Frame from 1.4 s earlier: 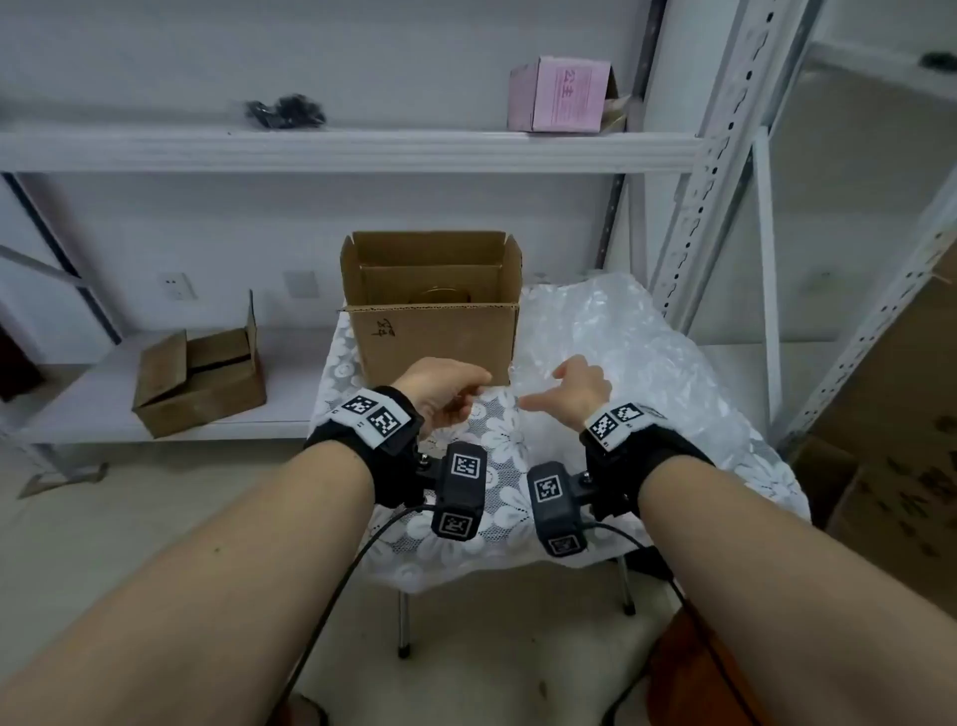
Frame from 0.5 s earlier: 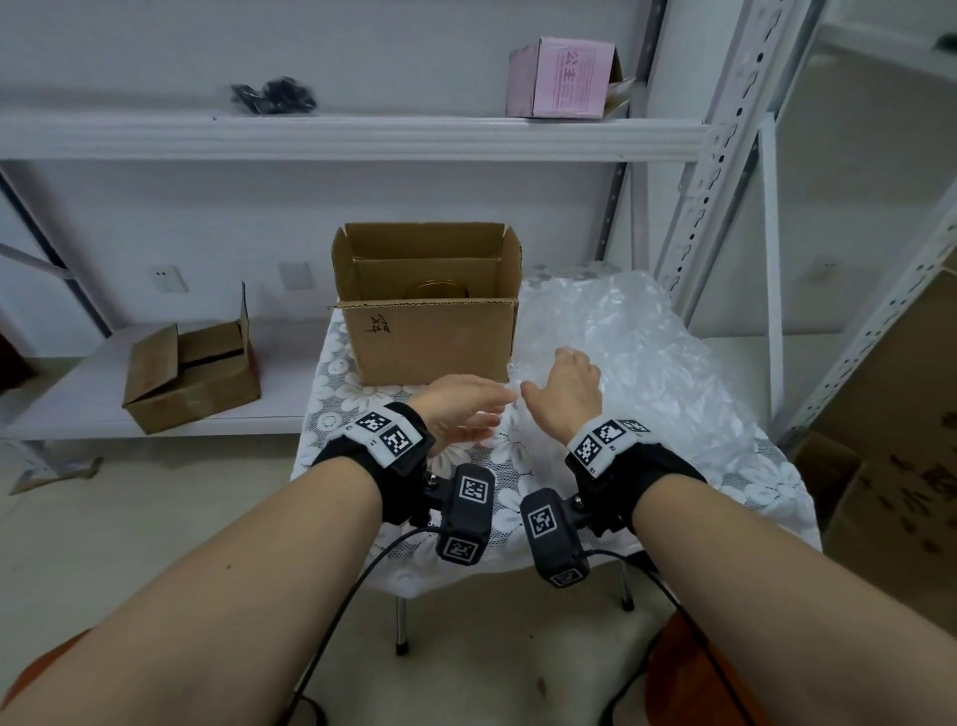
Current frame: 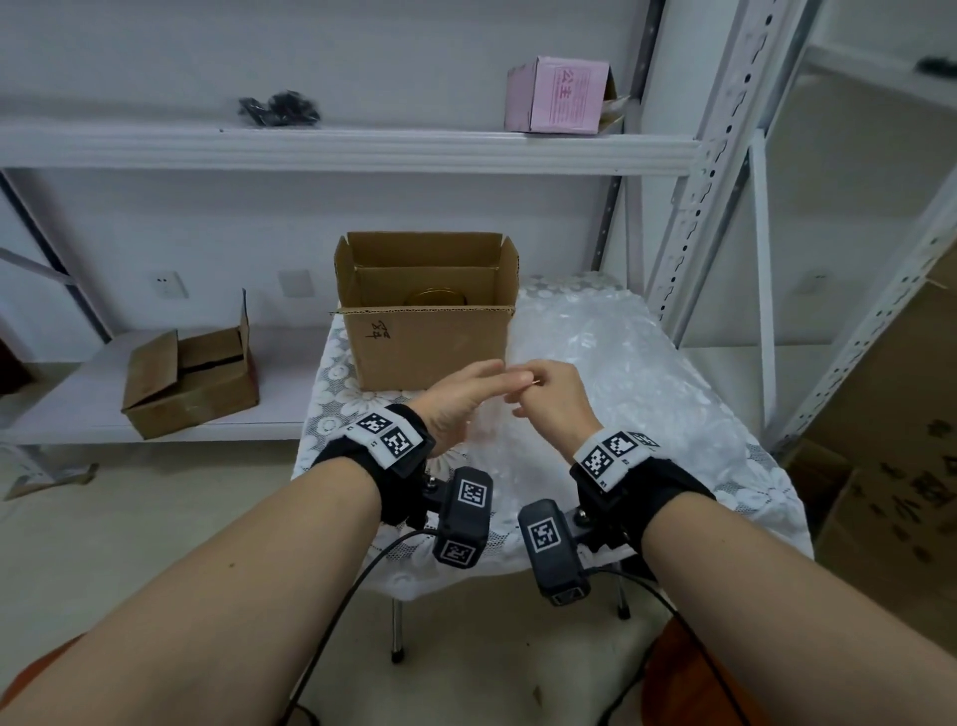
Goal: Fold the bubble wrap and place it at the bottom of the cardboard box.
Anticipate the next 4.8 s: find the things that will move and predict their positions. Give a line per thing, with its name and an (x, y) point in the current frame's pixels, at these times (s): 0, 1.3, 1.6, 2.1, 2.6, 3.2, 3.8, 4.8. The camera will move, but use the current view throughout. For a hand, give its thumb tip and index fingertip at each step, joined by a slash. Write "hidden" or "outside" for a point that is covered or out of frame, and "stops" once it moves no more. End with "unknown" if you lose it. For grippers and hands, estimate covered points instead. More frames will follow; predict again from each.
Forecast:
clear bubble wrap sheet: (576, 397) (484, 495) (461, 497) (461, 499) (457, 481) (455, 443) (447, 432) (438, 389)
left hand: (538, 376)/(508, 366) (446, 391)/(447, 371) (435, 380)/(425, 373) (385, 401)/(367, 404) (346, 382)/(340, 379) (456, 495)/(438, 442) (444, 477)/(424, 445) (368, 389)/(373, 403)
right hand: (516, 386)/(502, 383) (564, 389)/(595, 396) (532, 395)/(552, 401) (546, 345)/(568, 334) (533, 383)/(549, 365) (557, 371)/(566, 341) (498, 494)/(480, 413) (545, 395)/(541, 398)

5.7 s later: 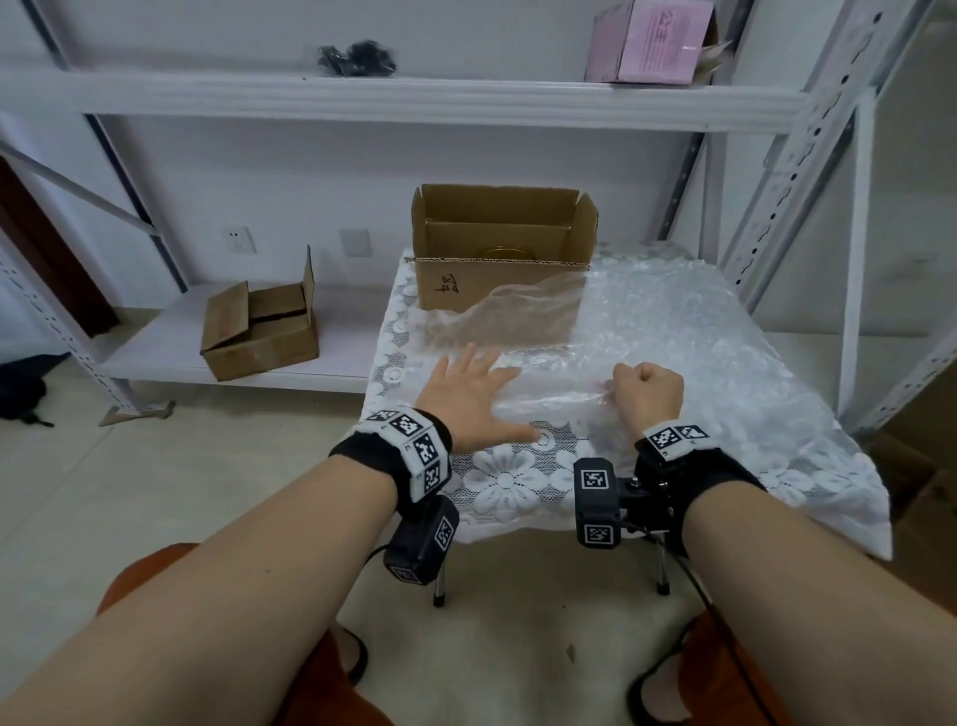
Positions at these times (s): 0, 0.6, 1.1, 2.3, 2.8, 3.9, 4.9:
clear bubble wrap sheet: (523, 359) (521, 369) (513, 361) (513, 392) (524, 395) (503, 404) (532, 385)
left hand: (540, 434)/(520, 364) (454, 443)/(503, 388) (470, 420)/(497, 415) (453, 390)/(412, 357) (464, 360)/(449, 313) (516, 437)/(479, 387) (538, 452)/(512, 360)
right hand: (620, 375)/(632, 390) (632, 381)/(645, 365) (579, 422)/(553, 384) (606, 355)/(616, 373) (607, 371)/(617, 366) (521, 415)/(526, 382) (560, 334)/(520, 372)

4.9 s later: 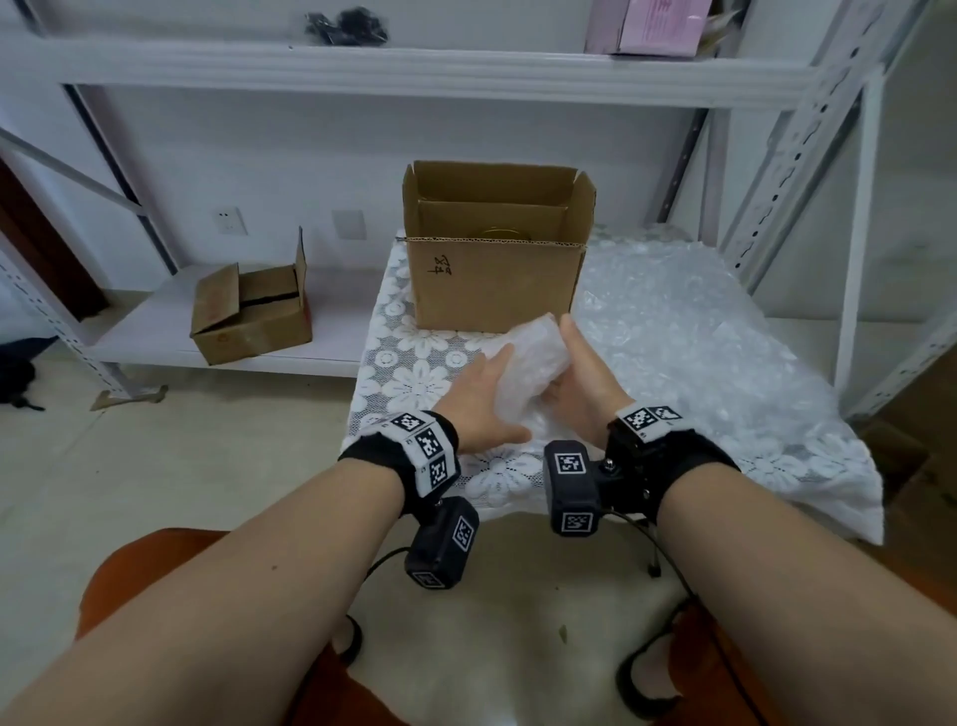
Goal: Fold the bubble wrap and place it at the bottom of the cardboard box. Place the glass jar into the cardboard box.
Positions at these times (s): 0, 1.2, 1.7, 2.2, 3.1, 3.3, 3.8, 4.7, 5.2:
clear bubble wrap sheet: (526, 370) (550, 393) (541, 382) (520, 362) (448, 127) (452, 157) (455, 176) (466, 208) hidden
amber glass jar: (501, 235) (501, 235) (501, 235) (501, 235) (501, 235) (488, 240) (512, 226) (501, 175) (488, 199)
left hand: (531, 438)/(506, 344) (527, 432)/(549, 393) (546, 403)/(512, 406) (513, 355)/(525, 371) (445, 134)/(435, 130) (442, 156)/(434, 149) (430, 183)/(435, 171) (471, 213)/(463, 233) (445, 229)/(445, 241)
right hand: (555, 318)/(513, 356) (562, 381)/(588, 346) (582, 359)/(589, 322) (557, 321)/(552, 259) (528, 212)/(515, 214) (536, 240)/(508, 246) (518, 211)/(524, 209) (508, 167)/(519, 174) (493, 195)/(502, 196)

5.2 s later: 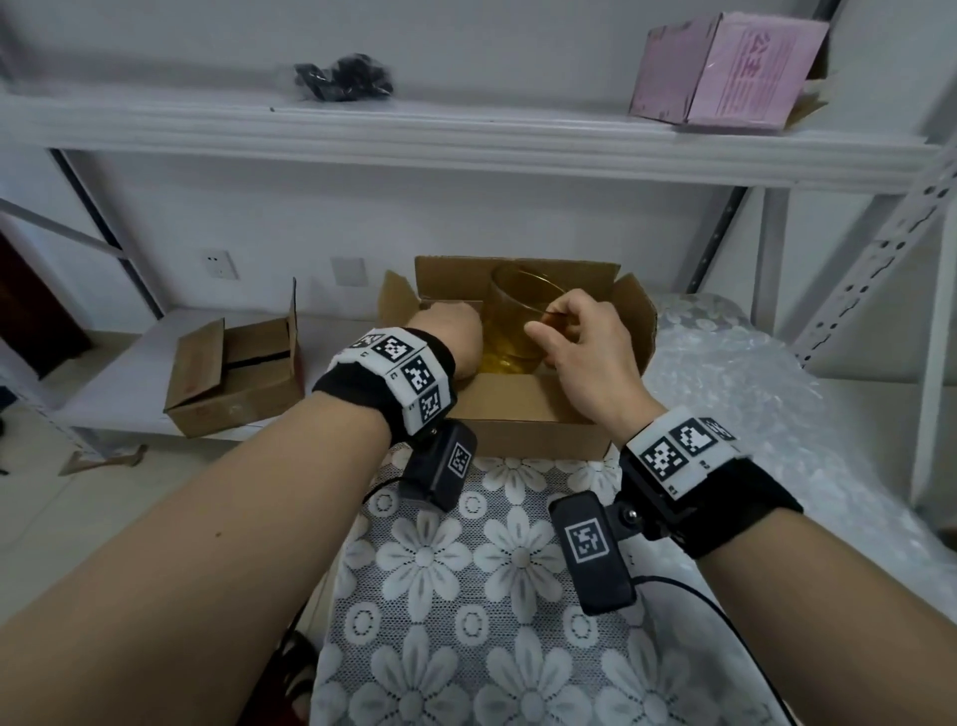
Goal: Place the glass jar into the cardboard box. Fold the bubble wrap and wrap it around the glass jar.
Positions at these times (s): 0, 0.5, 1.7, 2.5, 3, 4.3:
clear bubble wrap sheet: (778, 427) (778, 427) (778, 427) (778, 427) (758, 473) (654, 342)
amber glass jar: (519, 319) (502, 342) (526, 367) stops
left hand: (461, 342)/(460, 352) (467, 321)/(472, 321) (529, 302)/(538, 299) (646, 525)/(614, 512) (662, 573)/(625, 564) (617, 472)/(610, 476)
right hand: (526, 314)/(538, 313) (505, 353)/(516, 343) (592, 327)/(571, 321) (679, 563)/(712, 502) (723, 529)/(722, 549) (628, 489)/(625, 496)

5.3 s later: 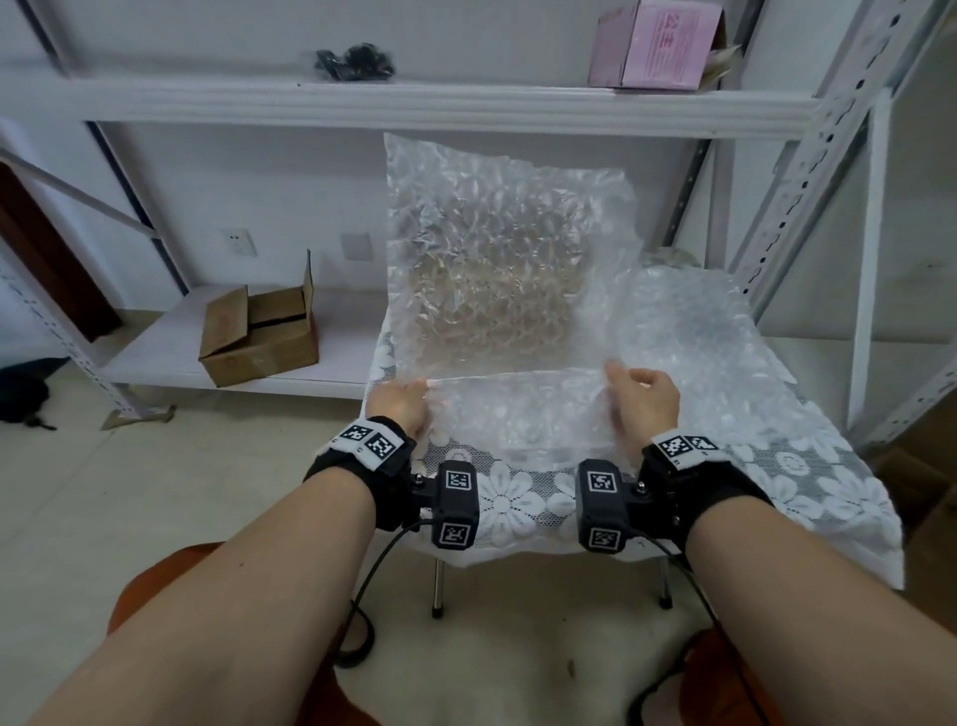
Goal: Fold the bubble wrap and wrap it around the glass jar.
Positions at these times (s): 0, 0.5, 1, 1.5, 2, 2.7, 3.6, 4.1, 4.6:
clear bubble wrap sheet: (511, 299) (508, 315) (518, 322) (522, 322) (520, 321) (518, 326) stops
left hand: (427, 379)/(425, 394) (495, 378)/(487, 360) (530, 474)/(524, 412) (546, 478)/(528, 426) (500, 458)/(513, 422) (441, 408)/(436, 425) (508, 449)/(520, 422) (466, 441)/(504, 418) (444, 411)/(445, 422)
right hand: (605, 364)/(619, 375) (604, 418)/(592, 420) (634, 408)/(624, 394) (533, 468)/(527, 433) (573, 423)/(562, 424) (596, 401)/(609, 424) (607, 392)/(607, 376) (547, 447)/(524, 416) (569, 418)/(561, 421)

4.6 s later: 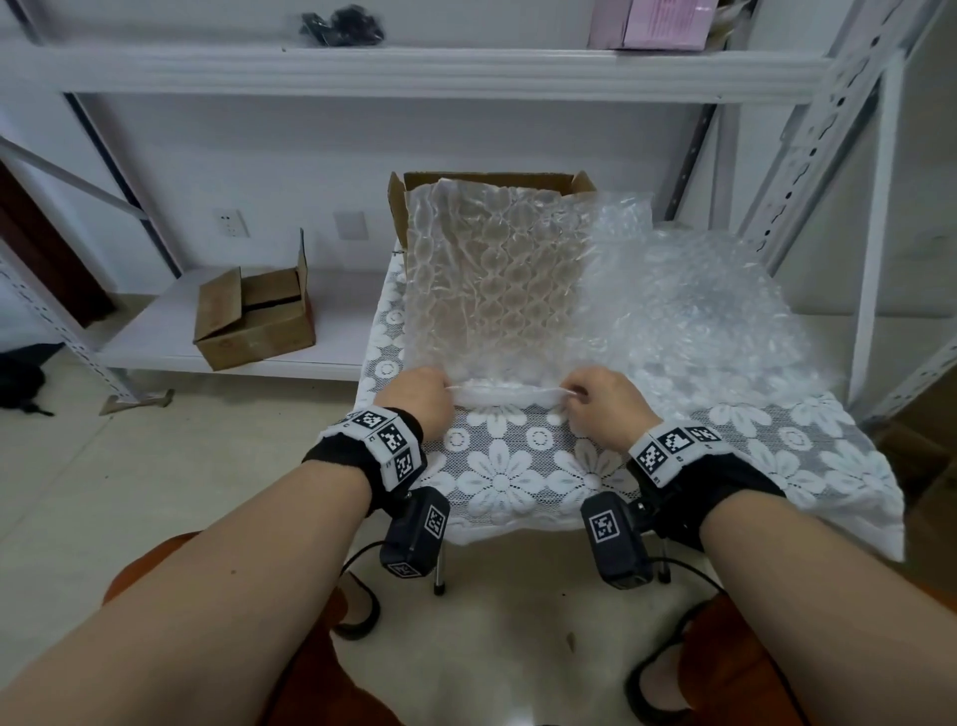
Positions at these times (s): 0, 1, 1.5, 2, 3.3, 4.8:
clear bubble wrap sheet: (516, 304) (515, 318) (518, 331) (509, 334) (505, 338) (506, 355)
left hand: (441, 390)/(443, 401) (491, 384)/(498, 385) (502, 424)/(520, 399) (497, 417)/(522, 403) (475, 382)/(457, 389) (497, 421)/(514, 404)
right hand: (569, 396)/(560, 399) (572, 385)/(572, 403) (595, 397)/(590, 402) (526, 428)/(524, 401) (573, 386)/(572, 388) (544, 420)/(523, 409)

